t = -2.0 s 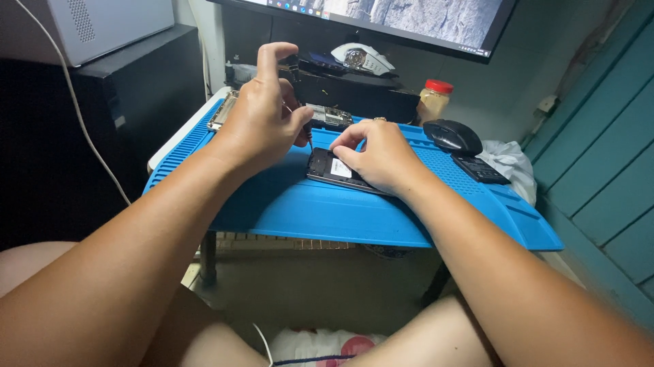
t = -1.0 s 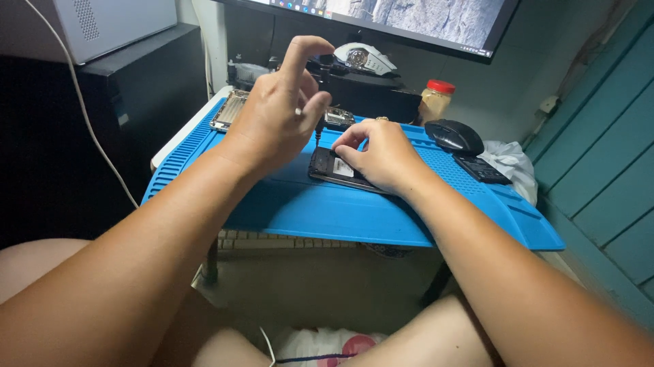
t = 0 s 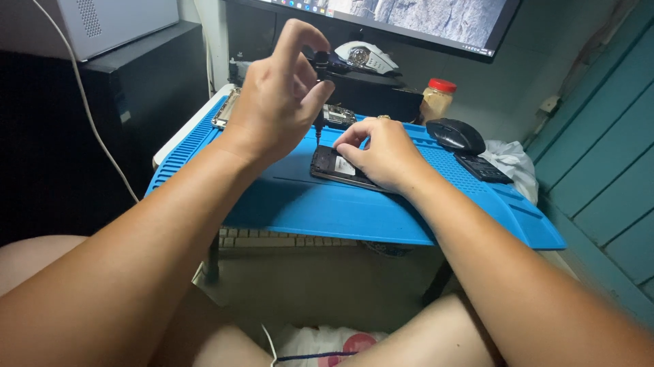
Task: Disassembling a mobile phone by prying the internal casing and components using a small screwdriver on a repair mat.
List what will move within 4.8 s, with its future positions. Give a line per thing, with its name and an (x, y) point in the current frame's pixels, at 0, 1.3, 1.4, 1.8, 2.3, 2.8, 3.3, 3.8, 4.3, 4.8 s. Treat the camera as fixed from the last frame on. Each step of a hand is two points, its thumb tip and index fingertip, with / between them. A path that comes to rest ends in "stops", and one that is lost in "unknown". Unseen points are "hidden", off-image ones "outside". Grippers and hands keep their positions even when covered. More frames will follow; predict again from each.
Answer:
black precision screwdriver: (320, 102) (320, 98) (313, 99) (291, 83) (307, 97) (308, 97) (322, 97) (323, 97) (307, 84) (291, 85)
left hand: (327, 86)/(323, 50) (328, 118)/(328, 48) (326, 114)/(323, 42) (308, 93)/(292, 75) (322, 112)/(309, 43) (322, 112)/(309, 43) (325, 114)/(334, 49) (326, 120)/(336, 45) (315, 106)/(304, 31) (306, 96)/(293, 88)

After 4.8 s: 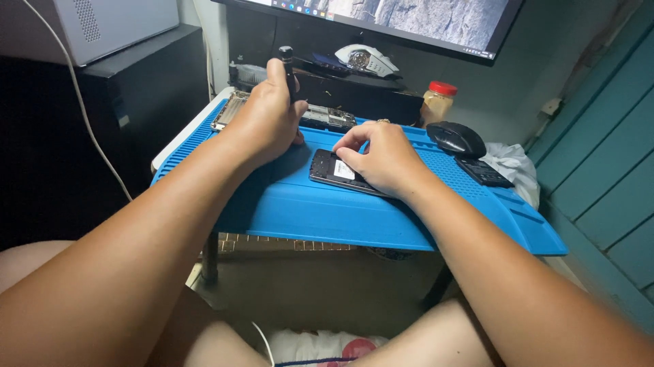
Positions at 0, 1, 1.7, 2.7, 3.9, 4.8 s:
black precision screwdriver: (291, 90) (322, 106) (333, 106) (335, 107) (334, 108) (281, 79)
left hand: (306, 100)/(293, 93) (328, 122)/(325, 52) (337, 127)/(344, 58) (335, 125)/(351, 54) (331, 133)/(347, 55) (294, 92)/(279, 78)

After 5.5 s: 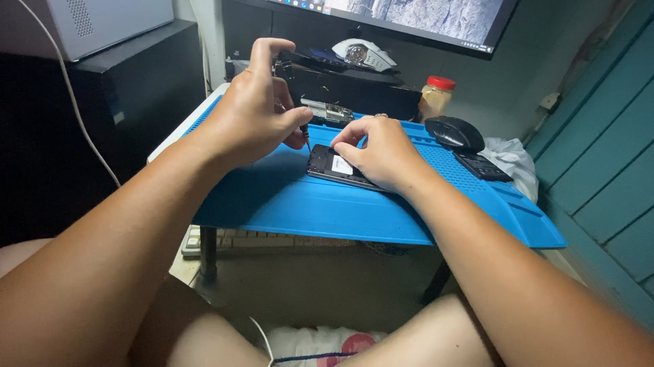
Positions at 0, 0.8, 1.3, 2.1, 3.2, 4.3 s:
black precision screwdriver: (296, 102) (318, 100) (318, 100) (313, 101) (309, 98) (282, 81)
left hand: (308, 114)/(296, 52) (325, 123)/(337, 54) (315, 96)/(336, 48) (317, 88)/(328, 48) (316, 120)/(323, 48) (293, 90)/(283, 71)

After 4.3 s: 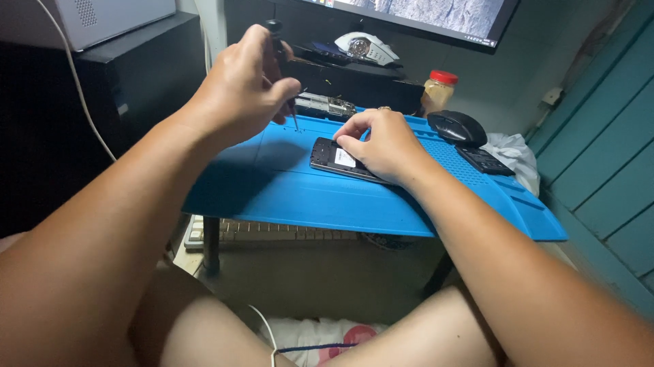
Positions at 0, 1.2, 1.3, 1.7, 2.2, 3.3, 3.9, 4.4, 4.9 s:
black precision screwdriver: (285, 73) (327, 94) (326, 92) (324, 92) stops
left hand: (297, 82)/(287, 63) (333, 116)/(338, 50) (339, 119)/(335, 47) (340, 98)/(328, 44) (330, 84)/(331, 47) (329, 87)/(331, 46) (335, 89)/(323, 45) (335, 91)/(325, 44) (329, 83)/(326, 43)

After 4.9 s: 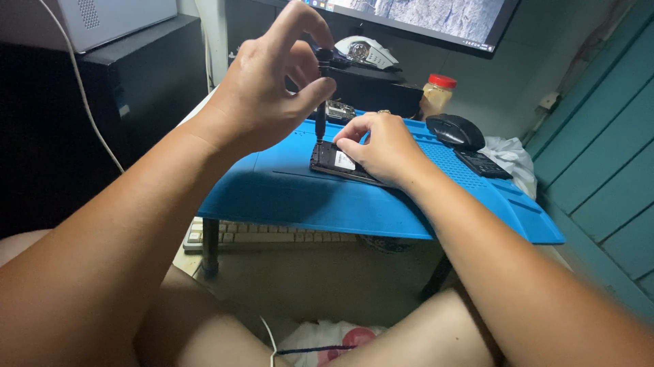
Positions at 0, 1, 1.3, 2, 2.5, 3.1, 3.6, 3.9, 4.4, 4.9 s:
black precision screwdriver: (322, 99) (286, 81) (278, 72) (308, 96) (320, 97) (323, 98) (316, 98) (316, 98) (322, 98) (322, 99)
left hand: (329, 86)/(327, 47) (297, 80)/(280, 78) (291, 68)/(274, 64) (320, 105)/(317, 54) (328, 108)/(339, 54) (329, 89)/(330, 56) (331, 88)/(319, 49) (334, 91)/(321, 47) (328, 93)/(326, 53) (328, 88)/(327, 54)

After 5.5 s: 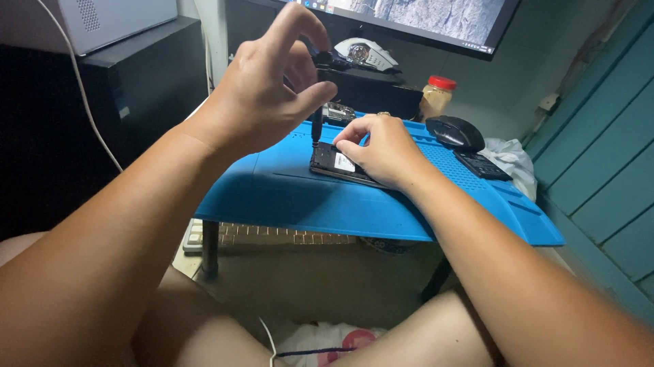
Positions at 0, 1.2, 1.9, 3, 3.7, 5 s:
black precision screwdriver: (319, 102) (320, 99) (287, 78) (249, 49) (576, 73) hidden
left hand: (330, 90)/(321, 52) (328, 89)/(326, 52) (296, 71)/(277, 64) (244, 14)/(249, 18) (530, 104)/(533, 84) (351, 6)/(372, 32)
right hand: (338, 143)/(334, 148) (340, 143)/(335, 149) (339, 143)/(335, 149) (341, 136)/(337, 141) (367, 88)/(296, 104) (381, 138)/(387, 159)

